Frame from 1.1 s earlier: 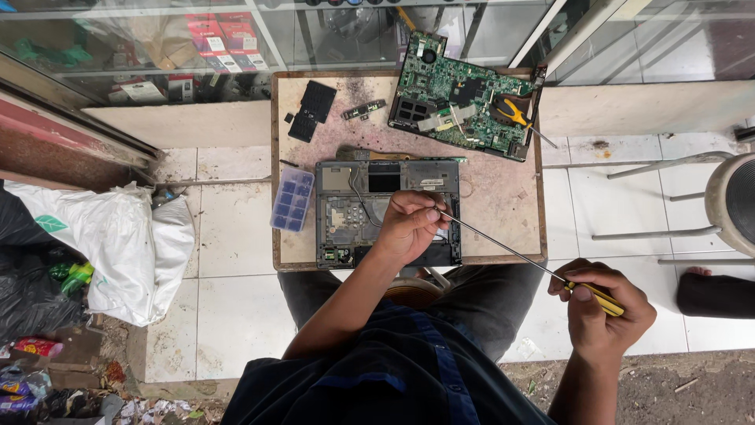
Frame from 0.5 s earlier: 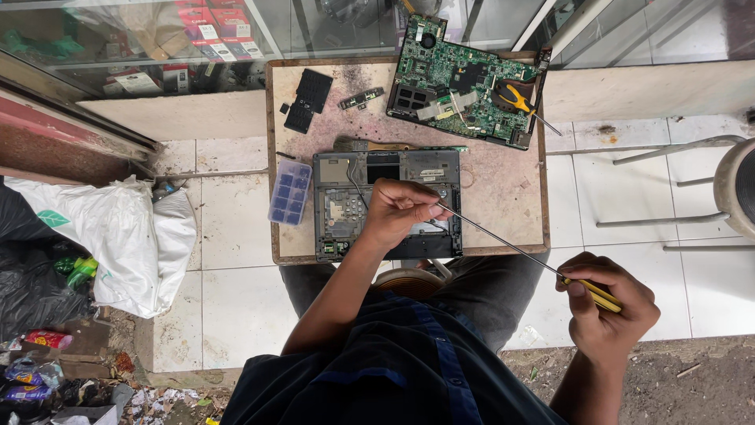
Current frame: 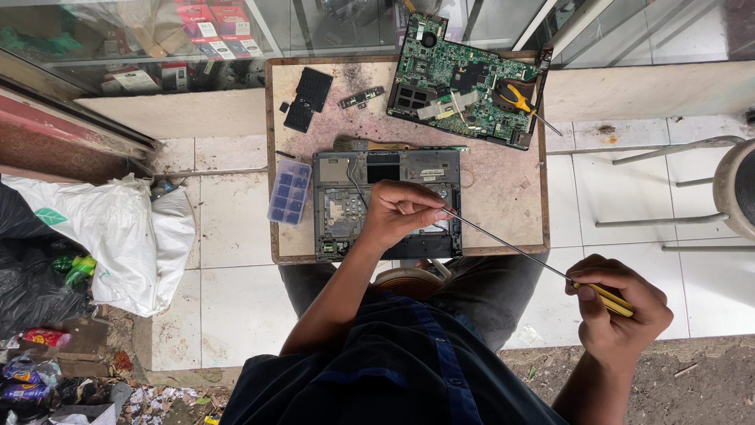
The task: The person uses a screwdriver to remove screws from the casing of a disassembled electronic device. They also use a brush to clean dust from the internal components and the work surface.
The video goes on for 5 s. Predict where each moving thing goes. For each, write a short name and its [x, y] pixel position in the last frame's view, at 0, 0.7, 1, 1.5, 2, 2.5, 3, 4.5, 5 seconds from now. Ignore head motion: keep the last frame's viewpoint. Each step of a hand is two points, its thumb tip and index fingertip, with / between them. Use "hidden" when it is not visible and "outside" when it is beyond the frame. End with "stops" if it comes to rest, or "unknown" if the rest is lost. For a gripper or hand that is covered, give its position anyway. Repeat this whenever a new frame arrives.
long yellow-handled screwdriver: [544, 264] [554, 266] [552, 264] [551, 258] [549, 258] [536, 262] [506, 212] [510, 202] [501, 210]
left hand: [443, 220]/[442, 207] [449, 217]/[449, 214] [450, 215]/[452, 211] [444, 203]/[454, 199] [440, 202]/[458, 201] [441, 209]/[468, 204] [458, 209]/[476, 196] [463, 208]/[479, 191] [459, 217]/[474, 200]
right hand: [583, 285]/[577, 280] [591, 278]/[584, 275] [588, 273]/[579, 270] [588, 271]/[582, 267] [582, 268]/[574, 266] [555, 272]/[548, 265] [523, 201]/[536, 206] [518, 192]/[533, 194] [506, 199]/[518, 204]

